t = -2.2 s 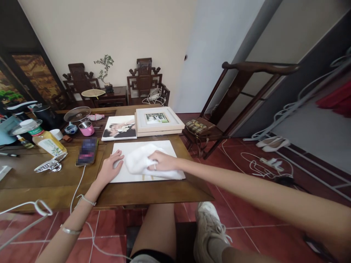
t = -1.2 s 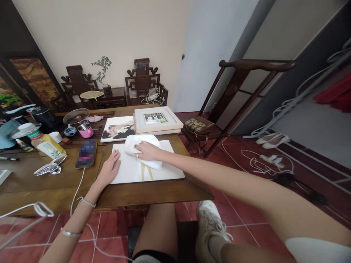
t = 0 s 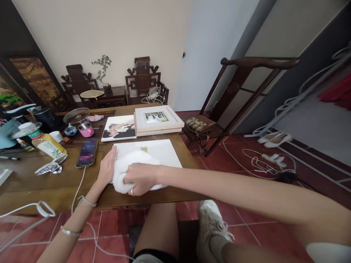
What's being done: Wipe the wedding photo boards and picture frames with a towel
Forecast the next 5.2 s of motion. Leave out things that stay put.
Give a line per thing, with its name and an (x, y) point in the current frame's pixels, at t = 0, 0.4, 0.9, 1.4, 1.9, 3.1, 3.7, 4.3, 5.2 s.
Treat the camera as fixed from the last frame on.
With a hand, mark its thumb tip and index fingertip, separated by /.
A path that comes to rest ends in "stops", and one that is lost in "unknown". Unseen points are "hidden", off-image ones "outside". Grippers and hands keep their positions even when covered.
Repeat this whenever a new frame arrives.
white fluffy towel: (136, 169) (141, 149) (134, 145) (168, 147) (171, 155) (163, 149) (163, 162) (159, 150) (153, 175)
left hand: (113, 154)/(117, 147) (120, 157)/(122, 153) (120, 158)/(123, 154) stops
right hand: (129, 191)/(131, 187) (129, 154)/(131, 153) (123, 147)/(124, 144) (164, 148)/(168, 151) (169, 158)/(173, 157) (160, 141)/(159, 142) (154, 158)/(158, 154) (166, 160)/(150, 160) (151, 194)/(138, 189)

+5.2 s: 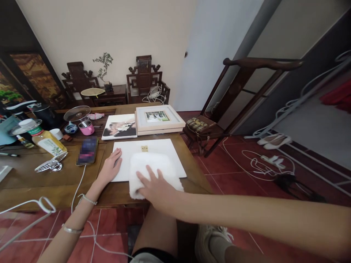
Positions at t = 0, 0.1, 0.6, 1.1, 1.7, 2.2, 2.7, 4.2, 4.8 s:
white fluffy towel: (154, 174) (152, 170) (149, 158) (142, 147) (144, 158) (135, 169) (133, 144) (166, 145) (170, 146)
left hand: (123, 158)/(124, 152) (123, 158)/(124, 152) (122, 158)/(124, 152) (122, 158)/(124, 152) (122, 158)/(125, 152) (115, 154)/(119, 145) (122, 157)/(125, 154) (123, 159)/(125, 154) (123, 159)/(125, 154)
right hand: (151, 193)/(138, 188) (153, 189)/(137, 184) (147, 181)/(132, 171) (141, 159)/(128, 155) (144, 173)/(129, 170) (136, 184)/(124, 187) (124, 150)/(121, 147) (173, 152)/(162, 156) (177, 153)/(169, 157)

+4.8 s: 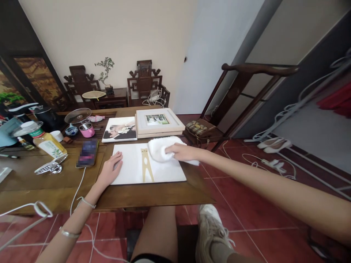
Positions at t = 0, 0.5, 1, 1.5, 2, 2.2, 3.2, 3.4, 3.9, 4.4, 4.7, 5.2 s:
white fluffy towel: (170, 149) (178, 178) (167, 153) (153, 173) (150, 148) (147, 164) (142, 163) (144, 148) (142, 168) (132, 164) (139, 166) (152, 167)
left hand: (123, 162)/(125, 157) (123, 162)/(125, 157) (123, 162)/(125, 157) (124, 161)/(125, 157) (123, 161)/(125, 157) (123, 161)/(126, 156) (120, 160)/(124, 154) (121, 160)/(124, 154) (120, 160)/(124, 155) (113, 156)/(116, 148) (118, 157)/(124, 155) (118, 157)/(124, 157)
right hand: (178, 156)/(170, 161) (185, 191)/(168, 192) (169, 159)/(159, 163) (156, 193)/(140, 191) (147, 161)/(136, 156) (146, 189)/(130, 178) (142, 183)/(129, 179) (144, 161)/(132, 158) (142, 188)/(130, 185) (130, 181)/(120, 180) (136, 181)/(129, 182) unknown

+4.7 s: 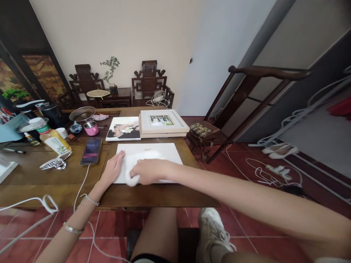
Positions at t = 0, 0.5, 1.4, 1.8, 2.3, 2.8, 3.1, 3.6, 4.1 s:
white fluffy towel: (144, 165) (156, 168) (178, 172) (172, 150) (184, 178) (174, 161) (178, 167) (172, 163) (163, 149)

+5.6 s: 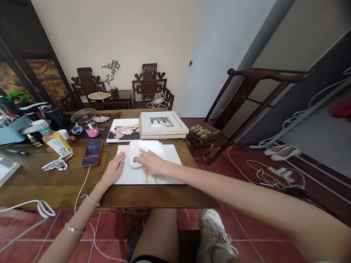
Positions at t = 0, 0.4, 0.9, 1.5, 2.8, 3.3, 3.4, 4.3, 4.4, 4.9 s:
white fluffy towel: (146, 153) (145, 174) (144, 151) (147, 158) (176, 169) (169, 146) (168, 148) (175, 158) (179, 173) (171, 155)
right hand: (146, 165)/(137, 164) (145, 196)/(131, 189) (140, 165)/(130, 160) (143, 168)/(135, 168) (181, 181)/(171, 186) (174, 155)/(163, 157) (175, 159)/(165, 160) (177, 173)/(164, 170) (181, 191)/(164, 186) (176, 164)/(165, 166)

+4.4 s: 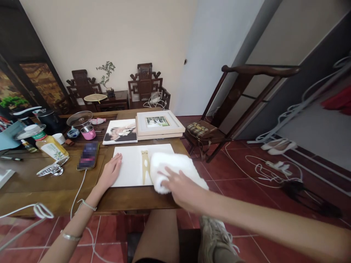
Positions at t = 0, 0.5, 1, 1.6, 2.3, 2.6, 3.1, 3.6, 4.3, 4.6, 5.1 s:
white fluffy towel: (175, 173) (167, 155) (154, 177) (150, 164) (148, 154) (147, 179) (144, 155) (141, 159) (140, 161) (137, 153) (141, 167)
left hand: (122, 161)/(124, 156) (122, 161)/(124, 157) (122, 161)/(124, 157) (122, 161)/(124, 157) (121, 161)/(124, 157) (121, 161)/(124, 157) (121, 161)/(124, 157) (121, 161)/(124, 157) (120, 160)/(124, 157) (117, 159)/(118, 150) (119, 159)/(124, 158)
right hand: (178, 191)/(161, 187) (172, 164)/(161, 167) (159, 200)/(143, 198) (149, 184)/(135, 178) (146, 167)/(136, 165) (144, 197)/(134, 197) (142, 171)/(131, 166) (138, 172)/(130, 171) (138, 176)/(130, 173) (134, 168)/(125, 164) (140, 181)/(134, 182)

